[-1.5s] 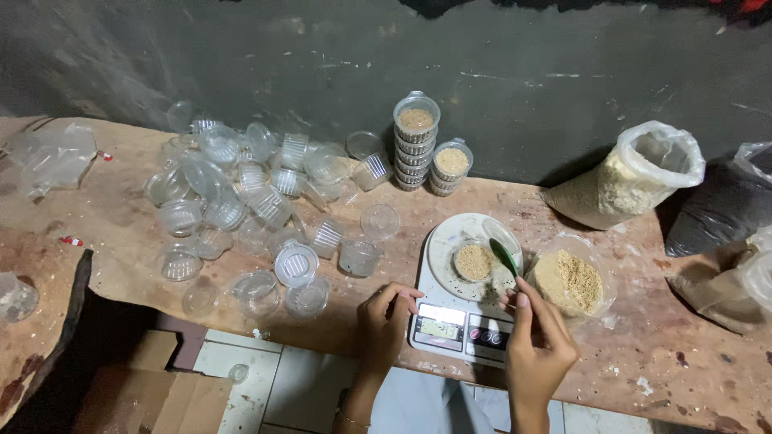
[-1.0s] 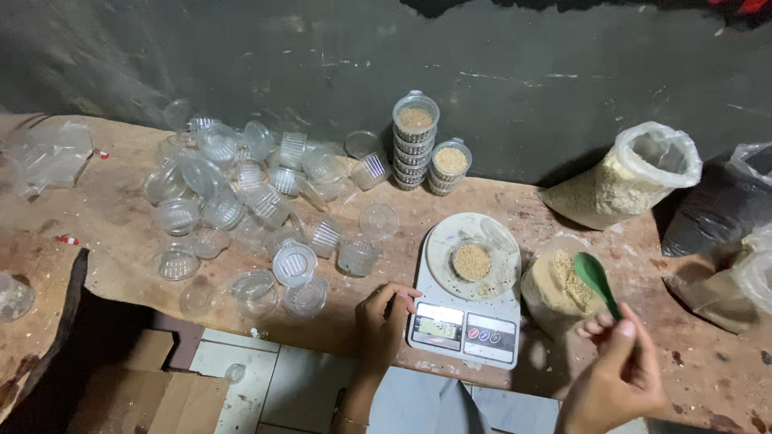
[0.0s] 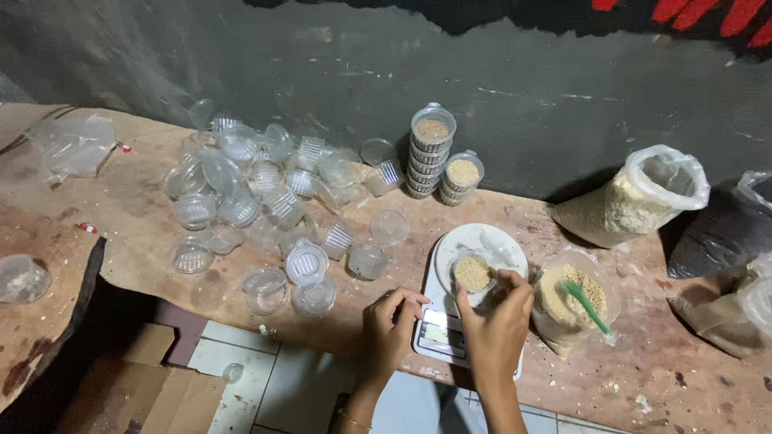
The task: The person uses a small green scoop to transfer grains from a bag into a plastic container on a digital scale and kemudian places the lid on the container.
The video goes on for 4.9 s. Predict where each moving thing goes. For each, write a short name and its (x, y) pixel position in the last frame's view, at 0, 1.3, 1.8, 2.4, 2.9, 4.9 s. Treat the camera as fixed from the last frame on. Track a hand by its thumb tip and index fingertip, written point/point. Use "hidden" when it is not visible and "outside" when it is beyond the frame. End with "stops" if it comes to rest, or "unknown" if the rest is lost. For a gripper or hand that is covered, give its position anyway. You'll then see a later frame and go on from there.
clear lidded cup of grains: (472, 274) (480, 309) (487, 329) (493, 344) (498, 353) (467, 163)
left hand: (410, 304)/(418, 320) (461, 313)/(466, 288) (474, 340)/(478, 304) (479, 354)/(488, 320) (513, 376)/(507, 324) (277, 238)/(278, 221)
right hand: (461, 288)/(504, 276) (478, 341)/(511, 297) (509, 338)/(512, 314) (513, 335)/(508, 324) (514, 334)/(513, 321) unknown

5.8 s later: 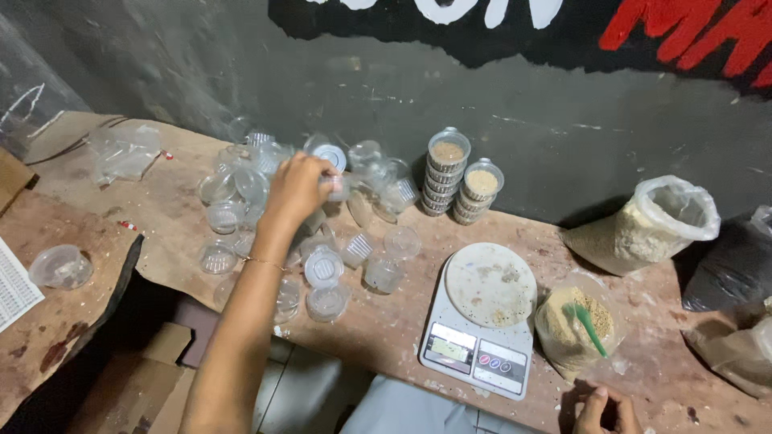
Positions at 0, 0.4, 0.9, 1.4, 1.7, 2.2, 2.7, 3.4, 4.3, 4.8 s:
clear plastic cup with hinged lid: (326, 159) (381, 167) (383, 208) (384, 204) (384, 204) (384, 204) (384, 204) (377, 211) (498, 280) (505, 270)
clear plastic cup with hinged lid: (335, 188) (367, 208) (407, 238) (411, 262) (411, 260) (409, 260) (410, 261) (412, 269) stops
left hand: (334, 188)/(339, 176) (366, 208)/(370, 200) (422, 253)/(411, 250) (413, 258)/(425, 250) (416, 263)/(424, 254) (411, 265)/(420, 259) (420, 262)/(418, 268) (410, 258)/(420, 236) (496, 309)/(508, 294) (485, 291)/(499, 273)
right hand: (604, 389)/(591, 383) (605, 393)/(592, 386) (607, 396)/(594, 390) (609, 394)/(593, 389) (608, 395)/(595, 390) (607, 394)/(594, 390) (606, 393)/(593, 389) (606, 393)/(593, 388) (607, 395)/(594, 391) (550, 388)/(539, 385)

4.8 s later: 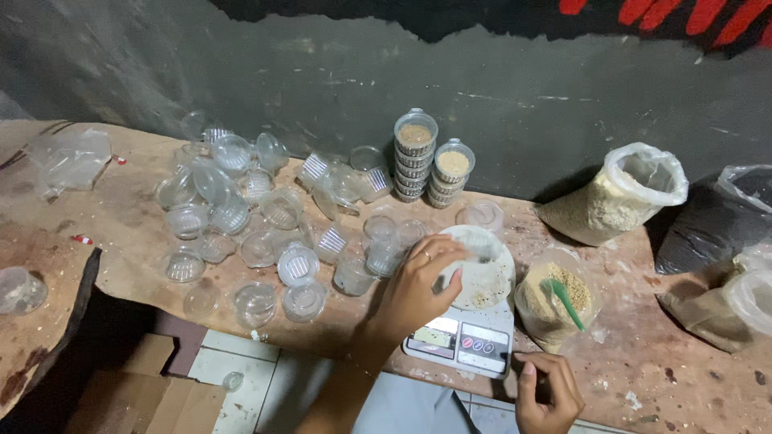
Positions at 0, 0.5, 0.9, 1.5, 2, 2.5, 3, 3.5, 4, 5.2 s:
small green scoop: (566, 301) (566, 301) (566, 301) (566, 301) (566, 301) (566, 301) (566, 301) (566, 301) (591, 288) (593, 303)
clear plastic cup with hinged lid: (478, 250) (492, 283) (479, 333) (477, 298) (461, 273) stops
left hand: (460, 272)/(472, 253) (481, 303)/(483, 299) (484, 359)/(445, 260) (466, 348)/(447, 265) (445, 306)/(444, 264) (414, 306)/(426, 271) (435, 340)/(419, 283) (438, 351)/(426, 292) stops
right hand: (531, 362)/(520, 360) (511, 348)/(530, 327) (486, 350)/(485, 349) (480, 327)/(475, 324) (470, 294)/(466, 279) (505, 353)/(498, 346) (485, 369)/(505, 378) (537, 353)/(573, 335) (603, 308)/(599, 296) (627, 328)/(619, 309)

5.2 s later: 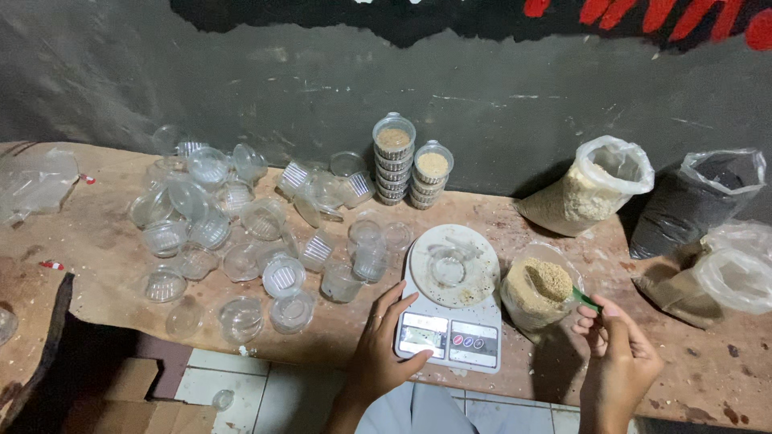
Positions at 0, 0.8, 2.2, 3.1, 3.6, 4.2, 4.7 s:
small green scoop: (574, 293) (544, 293) (472, 267) (553, 293) (565, 295) (556, 295) (507, 284)
left hand: (427, 353)/(416, 298) (428, 352)/(417, 301) (425, 351)/(415, 298) (426, 356)/(416, 301) (427, 357)/(416, 300) (427, 357)/(416, 299) (434, 354)/(433, 286)
right hand: (607, 314)/(599, 297) (571, 308)/(561, 295) (490, 288)/(484, 274) (581, 308)/(574, 298) (593, 321)/(586, 304) (590, 324)/(581, 308) (546, 313)/(537, 297)

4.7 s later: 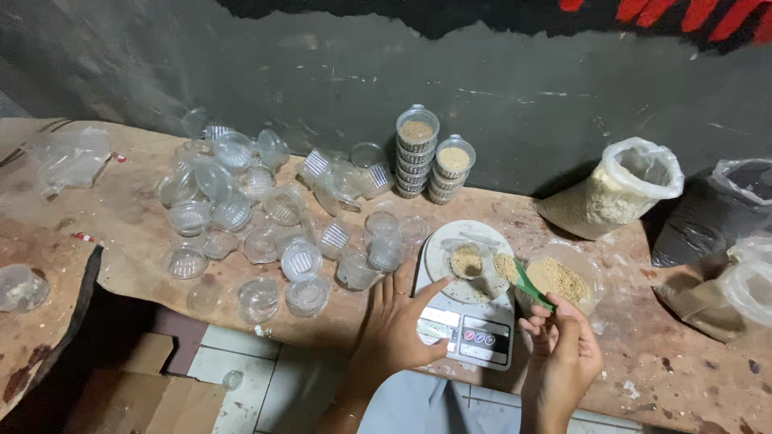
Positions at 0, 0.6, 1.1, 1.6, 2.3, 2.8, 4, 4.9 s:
small green scoop: (523, 281) (521, 279) (522, 282) (507, 281) (492, 266) (491, 264) (566, 290) (584, 294)
left hand: (446, 345)/(449, 279) (447, 349)/(448, 281) (447, 350)/(448, 280) (415, 304)/(403, 311) (429, 337)/(416, 314) (426, 339)/(419, 317) stops
right hand: (562, 311)/(554, 295) (559, 307)/(551, 293) (557, 308)/(549, 293) (541, 305)/(531, 292) (517, 289)/(511, 277) (508, 287)/(505, 275) (598, 312)/(590, 300) (627, 329)/(618, 311)

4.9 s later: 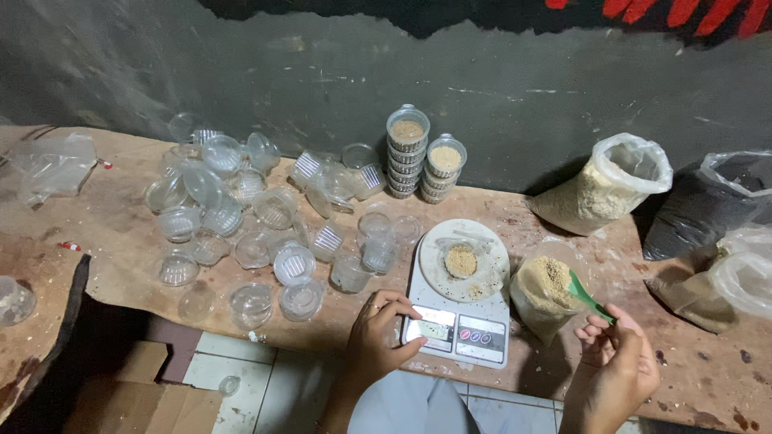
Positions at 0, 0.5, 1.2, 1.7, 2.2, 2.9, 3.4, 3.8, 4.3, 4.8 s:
small green scoop: (577, 291) (510, 279) (488, 263) (528, 271) (575, 285) (556, 293) (580, 286) (519, 282) (481, 268) (489, 261)
right hand: (620, 324)/(611, 306) (547, 307)/(539, 294) (508, 288)/(503, 274) (553, 308)/(554, 299) (600, 316)/(602, 298) (585, 318)/(580, 296) (618, 324)/(612, 304) (551, 316)/(546, 300) (501, 290)/(497, 274) (505, 290)/(502, 273)

